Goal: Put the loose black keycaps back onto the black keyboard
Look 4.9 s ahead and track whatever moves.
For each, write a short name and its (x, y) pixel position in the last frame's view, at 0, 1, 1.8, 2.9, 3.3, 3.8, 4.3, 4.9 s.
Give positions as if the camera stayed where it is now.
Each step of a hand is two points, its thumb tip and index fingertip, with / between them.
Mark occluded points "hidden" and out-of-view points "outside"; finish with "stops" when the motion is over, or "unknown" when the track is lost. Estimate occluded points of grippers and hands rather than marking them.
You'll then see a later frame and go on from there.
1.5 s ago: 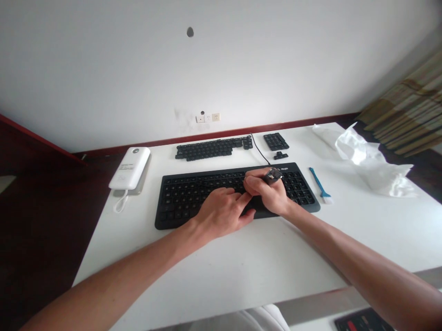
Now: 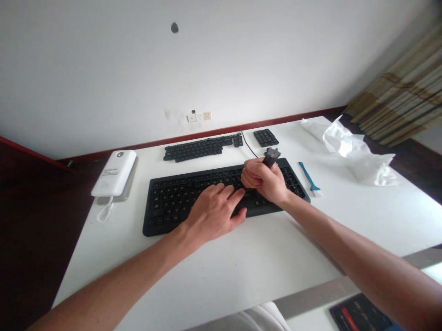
dark keycap puller tool: (265, 165) (287, 148) (272, 157) (343, 136) (354, 184) (345, 178) stops
left hand: (243, 208)/(243, 194) (242, 208)/(242, 191) (243, 208)/(244, 193) (244, 209)/(243, 195) (221, 188)/(219, 179) (160, 161)/(157, 177) (159, 160)/(159, 176) (160, 160)/(160, 175)
right hand: (245, 164)/(262, 180) (272, 144)/(282, 159) (262, 162)/(272, 170) (326, 132)/(322, 134) (337, 181)/(340, 177) (212, 184)/(211, 180) (201, 187)/(192, 186) (244, 172)/(240, 170)

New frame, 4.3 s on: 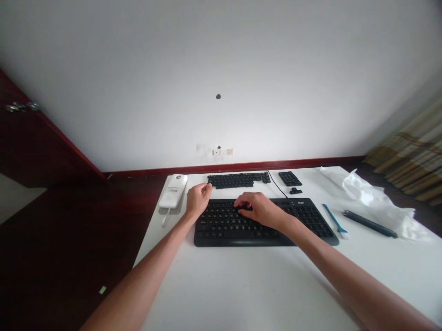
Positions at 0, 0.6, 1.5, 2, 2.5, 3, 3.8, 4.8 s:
right hand: (242, 211)/(235, 209) (277, 204)/(272, 203) (282, 208)/(279, 208) (288, 217)/(279, 215) (285, 219)/(280, 218) (284, 222)/(280, 220) (275, 214)/(281, 214) (279, 222)/(280, 213)

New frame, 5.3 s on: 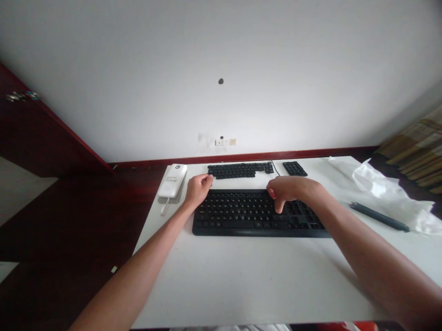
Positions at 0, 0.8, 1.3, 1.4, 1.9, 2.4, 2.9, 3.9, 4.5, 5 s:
right hand: (282, 211)/(277, 202) (283, 216)/(275, 205) (283, 223)/(276, 214) stops

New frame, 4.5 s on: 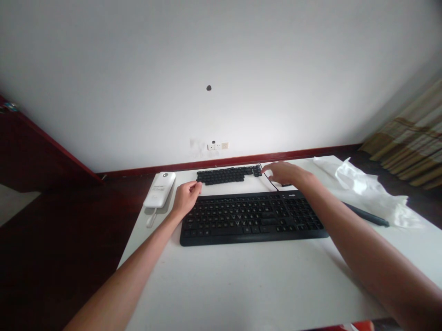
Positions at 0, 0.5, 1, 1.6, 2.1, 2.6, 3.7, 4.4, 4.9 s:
black keycap: (249, 172) (249, 172) (249, 172) (249, 172) (252, 176) (255, 181) (266, 205) (267, 206) (267, 209)
right hand: (272, 177)/(260, 173) (275, 173)/(265, 167) (280, 170)/(269, 166) (265, 176)/(254, 168) (262, 179)/(252, 175) (255, 182)/(253, 180) (272, 207)/(268, 208) (272, 211)/(267, 207) (273, 210)/(261, 197)

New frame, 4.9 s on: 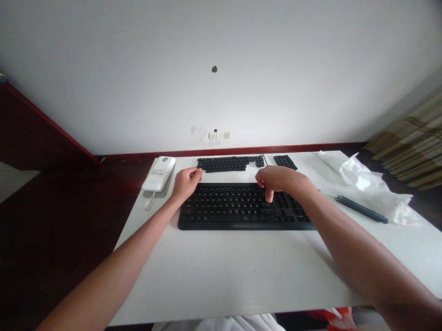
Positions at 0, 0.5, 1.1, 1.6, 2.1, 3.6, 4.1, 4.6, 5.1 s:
right hand: (273, 201)/(262, 188) (271, 200)/(262, 188) (273, 198)/(266, 190) (273, 197)/(266, 190) (259, 163)/(252, 157) (255, 162)/(250, 162) (254, 166)/(251, 169) (253, 167)/(249, 160) (255, 165)/(251, 168)

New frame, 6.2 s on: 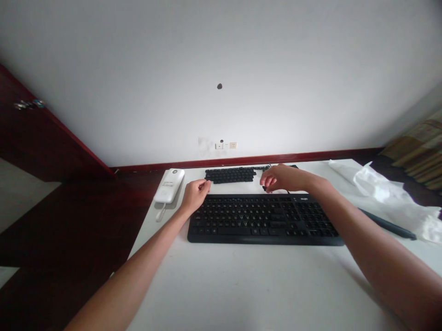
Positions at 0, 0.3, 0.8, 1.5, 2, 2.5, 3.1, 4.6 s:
wide black keycap: (267, 188) (273, 200) (273, 203) (273, 204) (273, 204) stops
right hand: (270, 191)/(265, 189) (280, 204)/(272, 201) (278, 205)/(270, 202) (278, 204)/(272, 204) (277, 202)/(272, 204) (275, 205)/(264, 196) (274, 206)/(265, 197) (278, 207)/(268, 197)

